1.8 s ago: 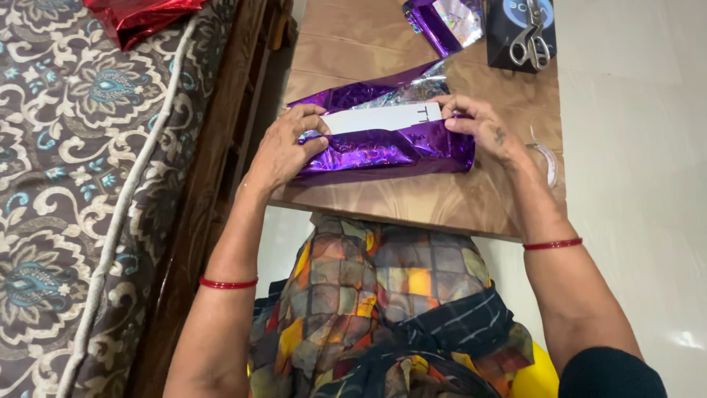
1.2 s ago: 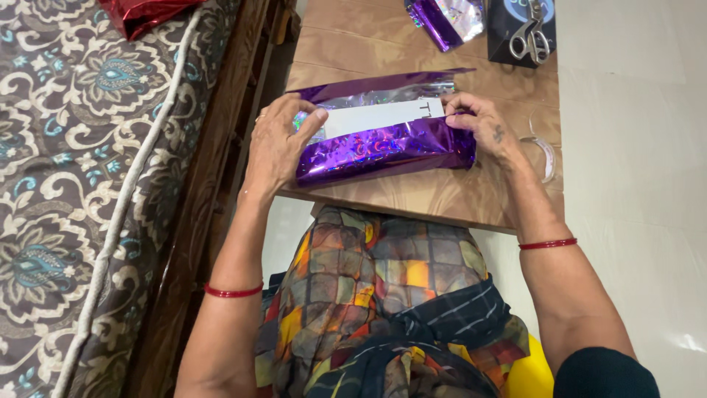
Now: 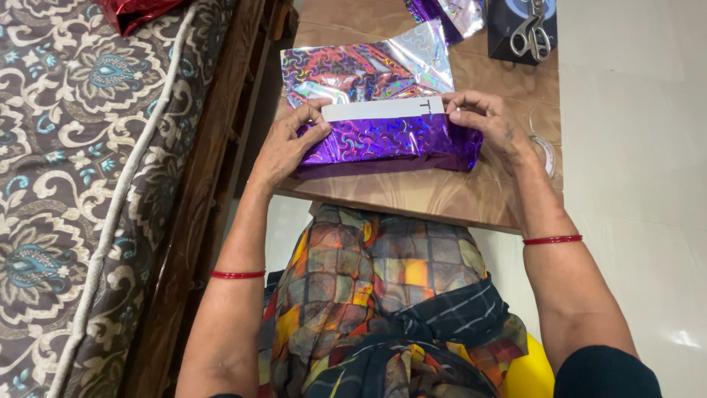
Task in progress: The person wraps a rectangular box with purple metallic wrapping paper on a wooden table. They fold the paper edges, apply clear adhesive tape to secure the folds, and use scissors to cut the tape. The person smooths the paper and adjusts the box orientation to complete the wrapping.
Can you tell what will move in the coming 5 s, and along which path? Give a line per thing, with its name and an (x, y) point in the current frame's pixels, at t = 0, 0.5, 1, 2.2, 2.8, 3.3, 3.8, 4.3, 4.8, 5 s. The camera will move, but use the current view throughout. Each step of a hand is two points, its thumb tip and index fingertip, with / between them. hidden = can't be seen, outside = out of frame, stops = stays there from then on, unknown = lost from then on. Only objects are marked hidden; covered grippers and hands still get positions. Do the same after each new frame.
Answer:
left hand: (327, 128)/(321, 133) (327, 125)/(321, 129) (326, 120)/(317, 124) (321, 128)/(314, 116) (314, 80)/(312, 79) (355, 57)/(350, 45) (348, 53)/(347, 42) (353, 44)/(353, 45) (372, 63)/(376, 31) (379, 80)/(385, 57)
right hand: (453, 119)/(452, 117) (448, 128)/(452, 120) (447, 116)/(454, 110) (430, 116)/(420, 120) (399, 139)/(422, 125) (401, 138)/(426, 124) (399, 138)/(423, 124) (400, 136)/(422, 122) stops

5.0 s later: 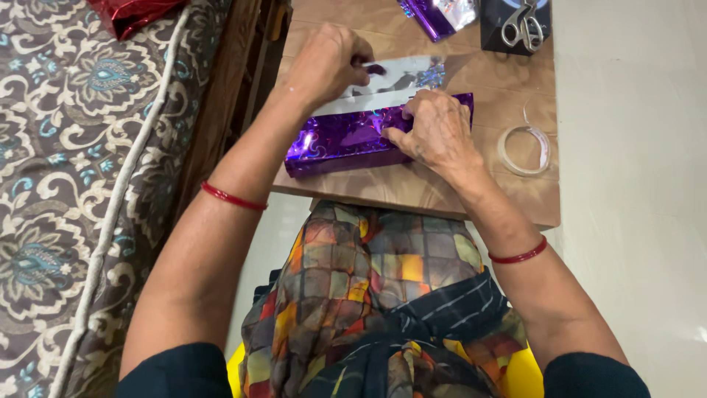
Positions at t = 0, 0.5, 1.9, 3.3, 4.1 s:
purple metallic wrapping paper: (367, 122) (379, 133) (378, 130) (377, 131) (361, 132)
left hand: (366, 81)/(370, 56) (369, 121)/(377, 106) (361, 138)/(374, 132) (363, 140)/(375, 133) (310, 155)/(324, 143)
right hand: (389, 132)/(411, 118) (416, 127)/(408, 113) (466, 115)/(460, 96) (428, 139)/(407, 106) (410, 164)/(389, 130)

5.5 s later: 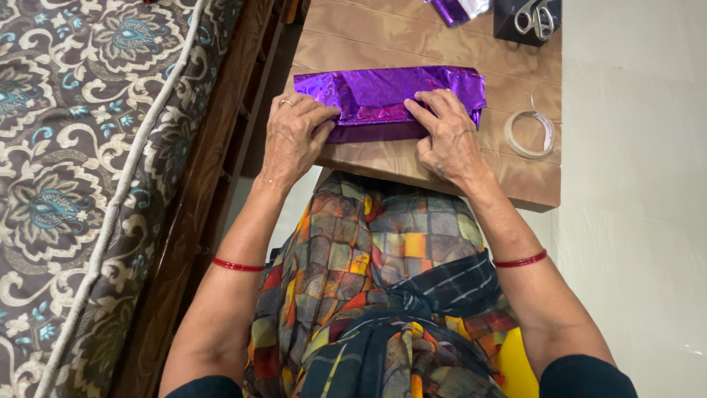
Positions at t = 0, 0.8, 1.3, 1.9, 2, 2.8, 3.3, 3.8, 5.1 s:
left hand: (331, 124)/(335, 113) (385, 134)/(400, 106) (377, 136)/(400, 110) (377, 136)/(399, 110) (376, 136)/(398, 110) (378, 136)/(398, 109) (338, 134)/(348, 108) (312, 133)/(318, 127) (369, 91)/(354, 56)
right hand: (430, 138)/(410, 102) (428, 140)/(410, 102) (504, 128)/(501, 112) (457, 131)/(466, 94) (467, 131)/(474, 96) (460, 127)/(449, 78) (417, 141)/(391, 107) stops

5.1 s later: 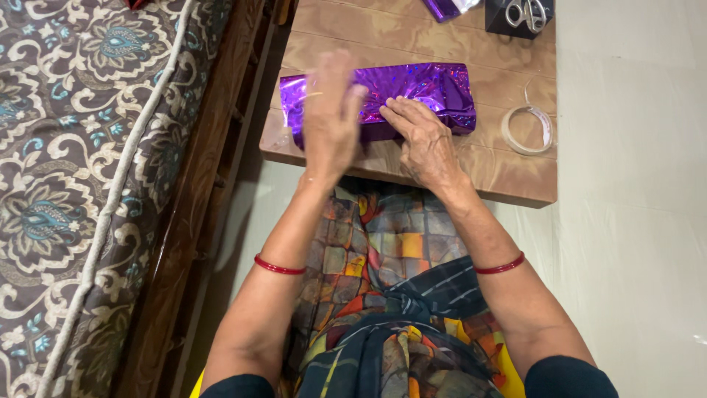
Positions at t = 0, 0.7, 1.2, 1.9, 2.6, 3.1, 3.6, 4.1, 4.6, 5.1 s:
purple metallic wrapping paper: (378, 99) (378, 97) (370, 98) (386, 105) (392, 104) (394, 104) (395, 106) (399, 105) (394, 109) (394, 109)
roll of clear tape: (527, 129) (527, 129) (527, 129) (527, 129) (528, 136) (524, 136) (525, 141) (522, 141) (537, 130) (547, 148)
left hand: (364, 90)/(348, 55) (410, 124)/(407, 96) (405, 126)/(408, 98) (407, 128)/(406, 99) (408, 126)/(409, 93) (409, 124)/(408, 89) (409, 119)/(407, 89) (410, 117)/(407, 89) (444, 135)/(444, 110) (520, 169)/(535, 134)
right hand: (412, 138)/(385, 107) (432, 110)/(438, 70) (460, 97)/(449, 74) (570, 133)/(564, 116) (544, 158)/(549, 149) (546, 160)/(550, 149) (564, 150)/(568, 145) (545, 161)/(552, 150) (561, 144)/(565, 141) (580, 135)/(579, 136)

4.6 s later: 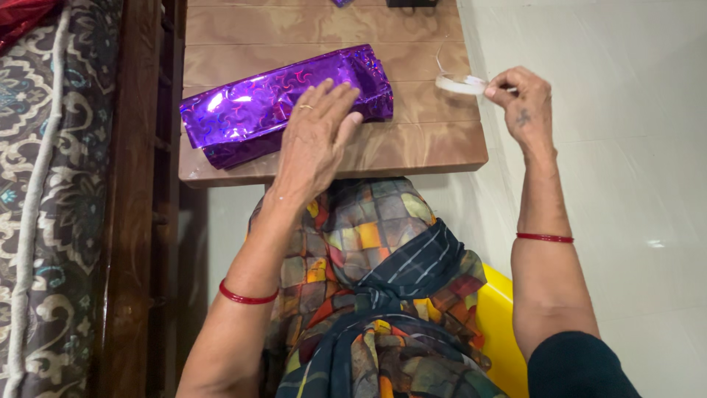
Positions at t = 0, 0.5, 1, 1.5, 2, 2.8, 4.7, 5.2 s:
roll of clear tape: (461, 85) (458, 105) (454, 113) (459, 84) (460, 85) (473, 109) (435, 72) (435, 72)
left hand: (358, 116)/(353, 90) (437, 134)/(439, 94) (430, 97)/(430, 77) (442, 104)/(426, 87) (415, 84)/(418, 94) (399, 90)/(386, 93) (415, 122)/(406, 128) (416, 132)/(405, 134)
right hand: (487, 92)/(490, 88) (490, 82)/(489, 84) (477, 96)/(468, 77) (459, 111)/(467, 75) (457, 114)/(462, 84) (469, 111)/(467, 89) outside unknown

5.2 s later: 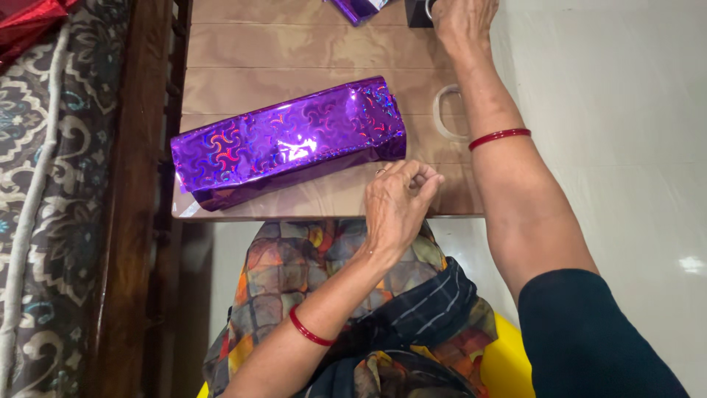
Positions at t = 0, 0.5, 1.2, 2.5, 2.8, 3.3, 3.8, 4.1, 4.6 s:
metal scissors: (471, 38) (486, 36) (527, 221) (477, 209) (475, 210) (471, 203) (474, 174) (494, 181) (494, 181)
cut piece of clear tape: hidden hidden hidden hidden hidden (429, 159) (405, 176) (397, 177) (371, 166)
left hand: (441, 179)/(430, 179) (430, 176)/(426, 177) (424, 154)/(427, 158) (423, 157)/(424, 162) (421, 158)/(423, 163) (417, 163)/(422, 167) (399, 177)/(404, 176) (390, 179)/(393, 176) (366, 175)/(369, 161)

